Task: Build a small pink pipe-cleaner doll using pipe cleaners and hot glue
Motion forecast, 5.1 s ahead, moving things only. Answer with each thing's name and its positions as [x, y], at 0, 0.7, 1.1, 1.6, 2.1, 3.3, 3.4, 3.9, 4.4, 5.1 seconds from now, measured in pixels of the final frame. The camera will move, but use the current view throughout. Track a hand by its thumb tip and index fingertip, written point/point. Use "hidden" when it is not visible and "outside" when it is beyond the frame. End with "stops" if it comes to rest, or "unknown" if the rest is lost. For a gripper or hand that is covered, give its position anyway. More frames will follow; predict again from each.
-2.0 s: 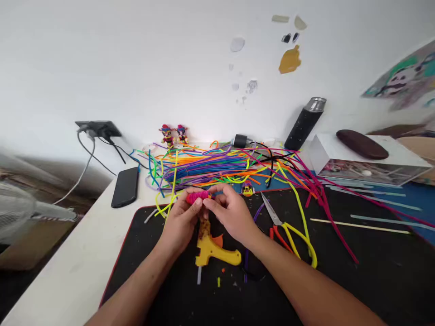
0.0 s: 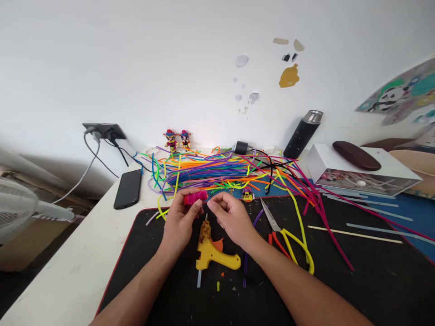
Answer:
pink pipe-cleaner doll body: [196, 197] [202, 204] [203, 204] [211, 212] [200, 200] stops
left hand: [204, 199]/[198, 193] [208, 208]/[208, 200] [210, 210]/[209, 202] [214, 215]/[217, 209] [207, 204]/[202, 196] [205, 203]/[201, 195] [205, 203]/[201, 195] [204, 203]/[201, 195] [202, 201]/[199, 194] [206, 202]/[203, 196]
right hand: [207, 200]/[211, 207] [214, 193]/[215, 196] [213, 193]/[214, 197] [220, 188]/[219, 196] [221, 187]/[221, 200] [221, 188]/[227, 211] [224, 186]/[231, 211] [218, 188]/[214, 203] [211, 198]/[211, 193] [208, 206]/[207, 196]

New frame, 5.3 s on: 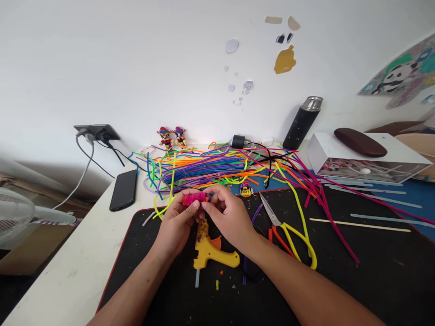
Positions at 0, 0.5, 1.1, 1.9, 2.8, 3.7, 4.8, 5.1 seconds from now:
right hand: [204, 204]/[202, 195] [204, 203]/[204, 196] [207, 197]/[205, 199] [213, 186]/[212, 192] [204, 193]/[204, 200] [202, 197]/[204, 198] [205, 193]/[204, 197] [205, 193]/[205, 198]

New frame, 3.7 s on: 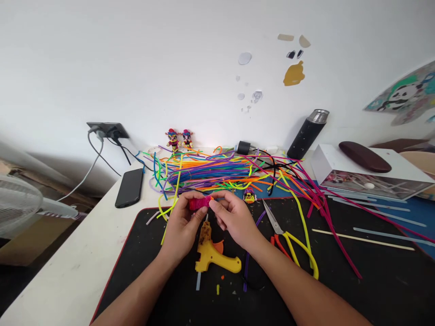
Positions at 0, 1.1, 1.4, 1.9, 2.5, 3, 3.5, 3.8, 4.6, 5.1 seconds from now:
left hand: [206, 205]/[202, 198] [204, 204]/[199, 195] [205, 204]/[199, 195] [203, 202]/[197, 194] [200, 200]/[195, 191] [200, 200]/[195, 192] [204, 203]/[200, 196] [205, 201]/[201, 195] [205, 204]/[205, 201] [204, 204]/[205, 201]
right hand: [209, 200]/[209, 201] [211, 196]/[210, 200] [212, 197]/[211, 202] [211, 197]/[210, 203] [217, 192]/[217, 201] [224, 185]/[225, 198] [211, 197]/[211, 201] [210, 199]/[210, 200] [211, 202]/[209, 202] [211, 202]/[210, 203]

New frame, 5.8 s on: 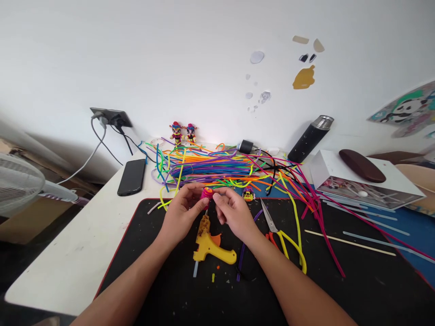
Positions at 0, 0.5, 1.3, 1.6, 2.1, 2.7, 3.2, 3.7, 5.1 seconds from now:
left hand: [208, 198]/[205, 188] [206, 195]/[199, 189] [211, 202]/[204, 187] [211, 204]/[205, 186] [209, 208]/[209, 187] [212, 210]/[214, 192] [212, 209]/[211, 188] [212, 211]/[208, 193] [215, 211]/[209, 192]
right hand: [213, 193]/[212, 196] [205, 202]/[205, 202] [211, 196]/[212, 199] [208, 200]/[210, 202] [205, 203]/[208, 205] [213, 195]/[212, 201] [210, 199]/[214, 206] [208, 200]/[214, 206] [215, 195]/[218, 208]

